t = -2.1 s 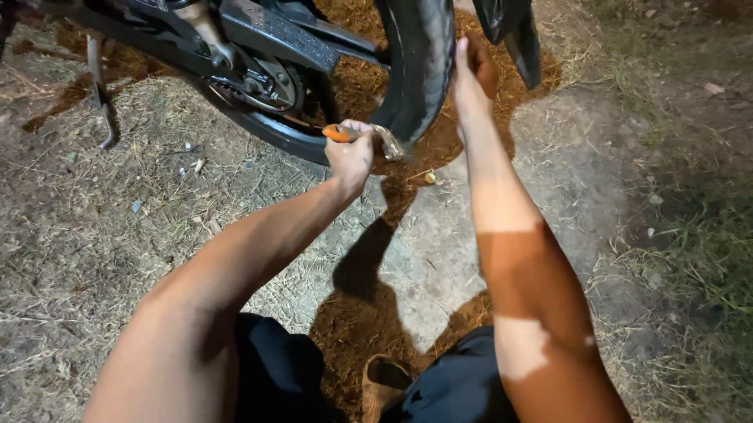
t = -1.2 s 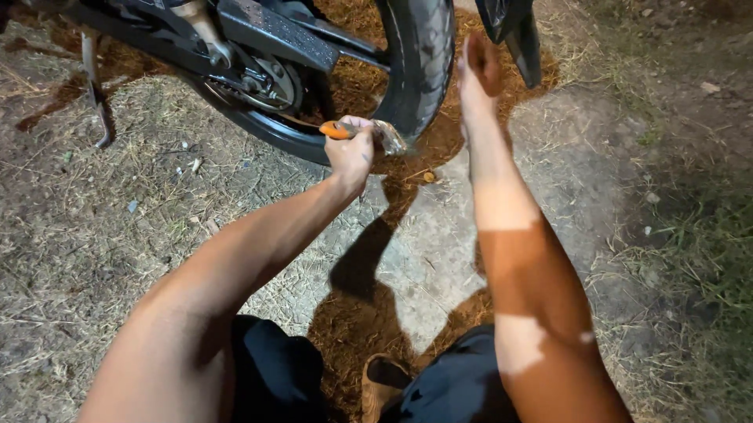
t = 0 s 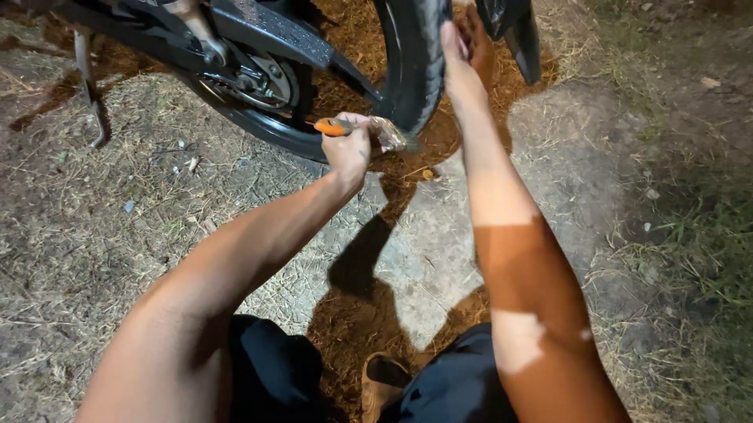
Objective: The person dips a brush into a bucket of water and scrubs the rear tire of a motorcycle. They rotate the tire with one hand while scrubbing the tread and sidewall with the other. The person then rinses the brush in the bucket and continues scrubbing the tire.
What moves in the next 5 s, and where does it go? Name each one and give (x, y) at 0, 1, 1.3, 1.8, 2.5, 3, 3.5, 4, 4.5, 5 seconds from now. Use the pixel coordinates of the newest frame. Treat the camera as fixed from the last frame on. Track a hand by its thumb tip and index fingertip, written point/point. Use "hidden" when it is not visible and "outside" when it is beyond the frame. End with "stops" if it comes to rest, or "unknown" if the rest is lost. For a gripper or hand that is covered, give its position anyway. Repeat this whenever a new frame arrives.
left hand: (367, 123)/(368, 122) (370, 120)/(368, 120) (374, 122)/(368, 124) (368, 126)/(364, 122) (377, 127)/(372, 126) (369, 125)/(368, 125) (379, 119)/(370, 121) (367, 108)/(366, 109) (367, 117)/(363, 120) (364, 116)/(358, 120)
right hand: (451, 28)/(471, 7) (456, 45)/(469, 30) (429, 35)/(464, 5) (415, 156)/(428, 138) (448, 42)/(462, 11) (434, 170)/(438, 142) (444, 10)/outside (446, 112)/(456, 122) (456, 6)/outside (418, 158)/(420, 138)

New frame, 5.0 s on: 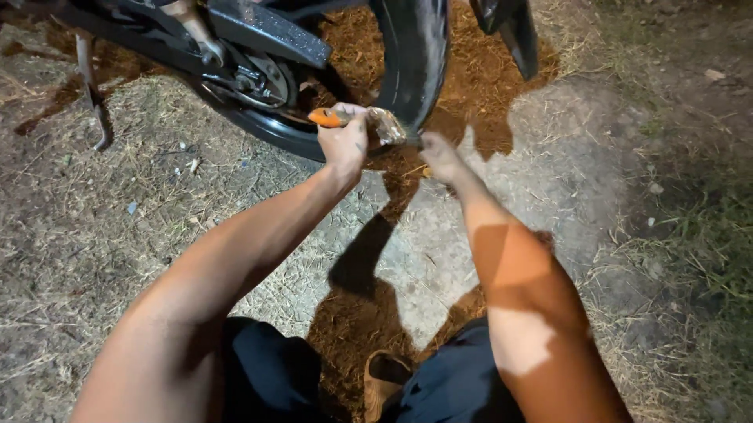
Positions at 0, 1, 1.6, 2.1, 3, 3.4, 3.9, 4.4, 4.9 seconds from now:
paintbrush with orange-tipped handle: (367, 122) (368, 124) (369, 123) (367, 120) (369, 121) (293, 132) (361, 140) (359, 93) (321, 86)
left hand: (365, 111)/(360, 115) (368, 115)/(363, 118) (369, 114)/(362, 116) (367, 109)/(364, 113) (366, 109)/(350, 111) (301, 143)/(298, 135) (365, 137)/(366, 136) (358, 81)/(350, 82) (294, 77)/(304, 72)
right hand: (420, 153)/(422, 134) (438, 88)/(446, 77) (454, 61)/(457, 62) (416, 121)/(434, 103) (417, 158)/(417, 151) (416, 153)/(418, 145) (417, 154)/(417, 147) (423, 103)/(415, 113) (415, 97)/(408, 98)

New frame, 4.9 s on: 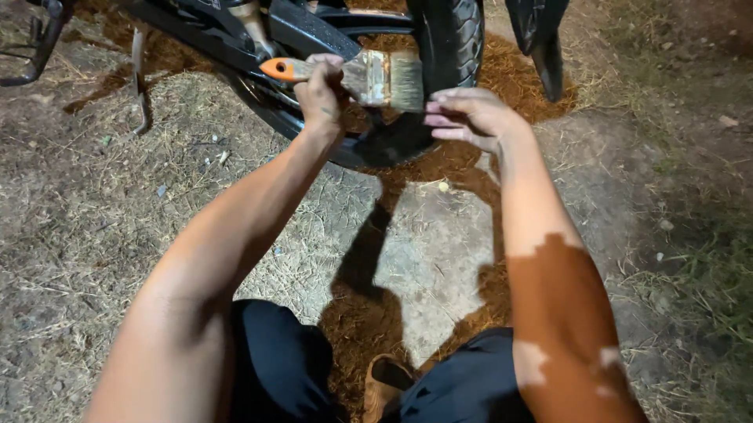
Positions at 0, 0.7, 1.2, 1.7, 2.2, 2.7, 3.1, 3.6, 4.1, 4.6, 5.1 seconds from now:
paintbrush with orange-tipped handle: (353, 78) (333, 66) (222, 28) outside hidden hidden hidden hidden hidden hidden hidden
left hand: (328, 66)/(338, 63) (310, 44)/(320, 51) (174, 10)/(183, 14) unknown
right hand: (441, 93)/(434, 95) (392, 72)/(381, 70) (304, 22)/(310, 24) outside unknown

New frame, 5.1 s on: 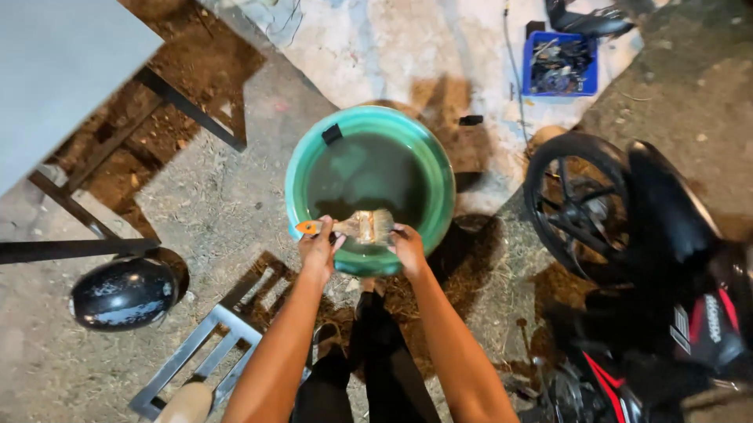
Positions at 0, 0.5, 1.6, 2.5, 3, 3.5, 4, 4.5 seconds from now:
paintbrush with orange-tipped handle: (354, 227) (350, 212) (355, 220) (365, 219) (360, 217) (354, 236) (341, 235) (357, 234)
left hand: (328, 220)/(325, 220) (334, 213)/(327, 209) (338, 229)/(325, 224) (343, 218)/(332, 215) (332, 218)/(328, 215) (367, 252)/(367, 238) (332, 265)/(323, 225) (317, 267)/(315, 244)
right hand: (389, 233)/(389, 227) (382, 224)/(392, 216) (377, 226)/(379, 223) (391, 225)/(389, 229) (383, 225)/(380, 227) (374, 225)/(365, 230) (365, 238)/(362, 233) (385, 238)/(381, 236)

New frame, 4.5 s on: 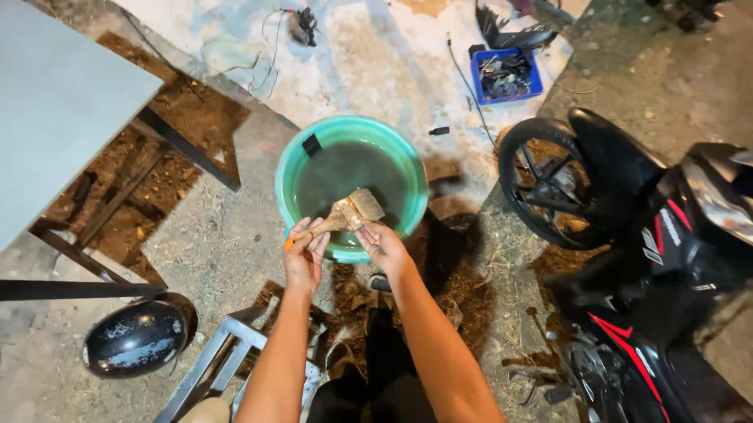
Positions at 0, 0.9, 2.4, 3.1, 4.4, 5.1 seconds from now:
paintbrush with orange-tipped handle: (342, 215) (518, 293) outside outside outside outside
left hand: (308, 234)/(307, 218) (476, 293)/(478, 272) outside outside outside outside
right hand: (368, 223)/(366, 222) (539, 313)/(540, 304) outside outside outside outside

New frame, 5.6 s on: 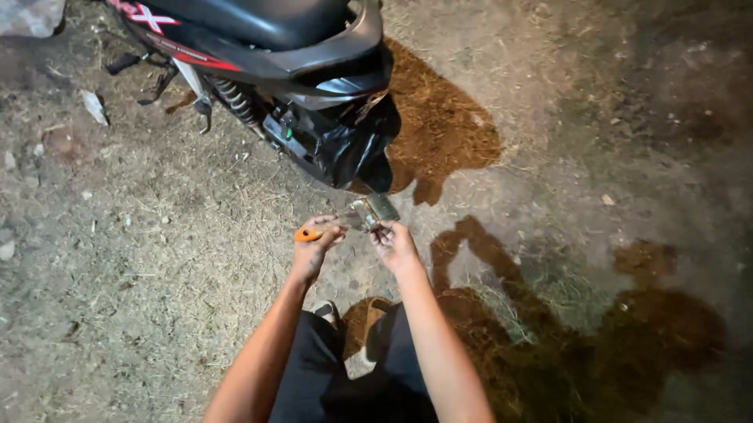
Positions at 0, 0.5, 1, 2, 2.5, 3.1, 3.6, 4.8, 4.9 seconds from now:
paintbrush with orange-tipped handle: (354, 219) (342, 191) (346, 184) (338, 203) (336, 207) (336, 206) (341, 206) (339, 194) (339, 194)
motorcycle rear wheel with black tire: (308, 150) (308, 150) (325, 151) (310, 147) (308, 159) (306, 158) (303, 152) stops
left hand: (335, 230)/(333, 217) (343, 195)/(336, 191) (347, 195)/(352, 188) (342, 216)/(344, 210) (339, 213)/(340, 209) (340, 216)/(341, 209) (344, 215)/(349, 210) stops
right hand: (385, 221)/(380, 224) (367, 177)/(365, 178) (378, 149)/(373, 148) (361, 144)/(357, 151) (357, 160)/(355, 152) (353, 173)/(346, 169) (361, 151)/(360, 157) (374, 152)/(363, 155) (366, 156)/(357, 160)

